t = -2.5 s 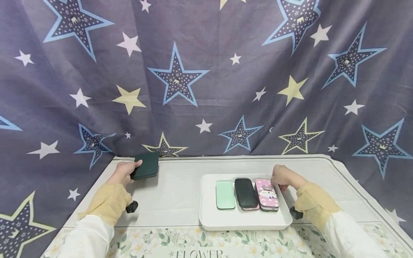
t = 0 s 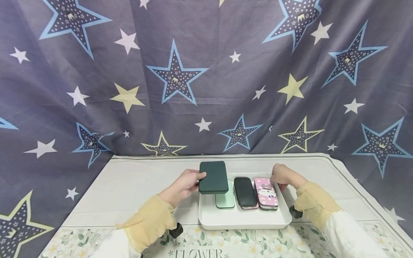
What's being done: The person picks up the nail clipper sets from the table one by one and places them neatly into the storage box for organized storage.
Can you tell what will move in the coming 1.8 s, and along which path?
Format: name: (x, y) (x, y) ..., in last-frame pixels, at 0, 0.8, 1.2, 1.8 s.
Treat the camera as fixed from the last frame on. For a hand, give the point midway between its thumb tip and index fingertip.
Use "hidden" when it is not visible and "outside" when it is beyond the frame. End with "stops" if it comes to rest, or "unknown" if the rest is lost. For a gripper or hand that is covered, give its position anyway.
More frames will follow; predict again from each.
dark green nail clipper case: (213, 177) (221, 188) stops
left hand: (202, 174) (208, 183) (208, 185) (208, 187)

